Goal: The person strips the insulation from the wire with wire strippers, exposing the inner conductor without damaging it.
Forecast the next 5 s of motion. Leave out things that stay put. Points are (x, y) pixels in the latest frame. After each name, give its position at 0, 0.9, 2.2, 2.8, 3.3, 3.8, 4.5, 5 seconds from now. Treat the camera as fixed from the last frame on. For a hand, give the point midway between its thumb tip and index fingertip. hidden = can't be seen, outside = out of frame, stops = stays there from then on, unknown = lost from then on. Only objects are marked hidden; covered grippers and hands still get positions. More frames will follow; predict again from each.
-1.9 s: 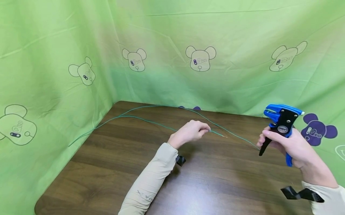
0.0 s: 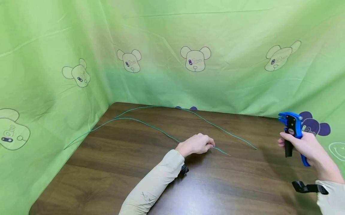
blue and black wire stripper: (292, 132) (298, 137) (292, 140) (291, 140) (290, 141) (289, 141) (286, 140) (281, 139)
thin green wire: (177, 107) (177, 107) (177, 108) (177, 108) (176, 108) (175, 111) (174, 116) (172, 117)
left hand: (221, 147) (229, 137) (244, 138) (248, 142) (246, 144) (246, 142) (247, 140) (241, 138)
right hand: (289, 136) (299, 144) (298, 146) (296, 147) (295, 149) (293, 149) (291, 147) (284, 144)

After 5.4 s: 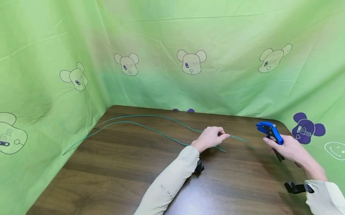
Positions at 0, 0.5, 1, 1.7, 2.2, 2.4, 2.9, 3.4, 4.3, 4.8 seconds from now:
blue and black wire stripper: (273, 137) (267, 132) (263, 125) (258, 119) (259, 120) (256, 121) (251, 119) (247, 117) (241, 117) (240, 118)
thin green wire: (168, 118) (167, 119) (165, 119) (163, 118) (160, 117) (159, 117) (158, 116) (156, 114) (152, 113) (151, 114)
left hand: (236, 137) (234, 135) (233, 128) (228, 123) (223, 119) (223, 118) (222, 116) (216, 114) (208, 111) (206, 111)
right hand: (277, 143) (270, 137) (265, 130) (257, 123) (257, 124) (254, 125) (249, 123) (243, 122) (238, 122) (236, 124)

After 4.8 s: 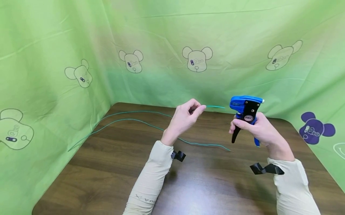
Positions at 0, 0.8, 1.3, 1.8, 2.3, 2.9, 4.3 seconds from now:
blue and black wire stripper: (247, 117) (236, 119) (234, 117) (233, 118) stops
right hand: (243, 123) (235, 124) (232, 122) (231, 128) stops

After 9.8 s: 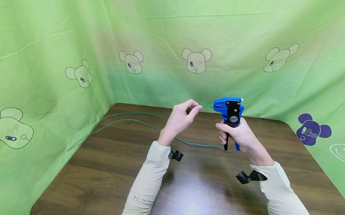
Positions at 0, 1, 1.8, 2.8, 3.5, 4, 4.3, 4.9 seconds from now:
blue and black wire stripper: (232, 118) (233, 118) (234, 117) (262, 112) (263, 111) (260, 112) stops
thin green wire: (153, 114) (152, 113) (151, 113) (142, 110) (143, 109) (147, 110) (149, 110) (152, 110)
left hand: (210, 109) (208, 109) (207, 108) (193, 101) (194, 102) (200, 105) (203, 107) (210, 114)
right hand: (229, 128) (230, 128) (231, 128) (255, 121) (255, 120) (252, 121) (251, 122) (250, 124)

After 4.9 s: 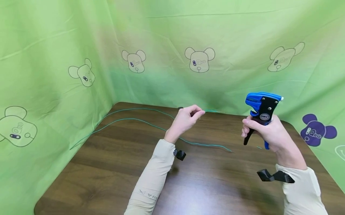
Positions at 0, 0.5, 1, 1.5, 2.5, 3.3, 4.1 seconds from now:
blue and black wire stripper: (263, 115) (267, 120) (271, 126) (269, 130) (270, 135) (271, 137) (273, 143)
left hand: (212, 114) (217, 119) (219, 123) (221, 126) (221, 133) (221, 136) (221, 139)
right hand: (254, 124) (259, 127) (266, 133) (267, 137) (274, 141) (279, 145) (284, 147)

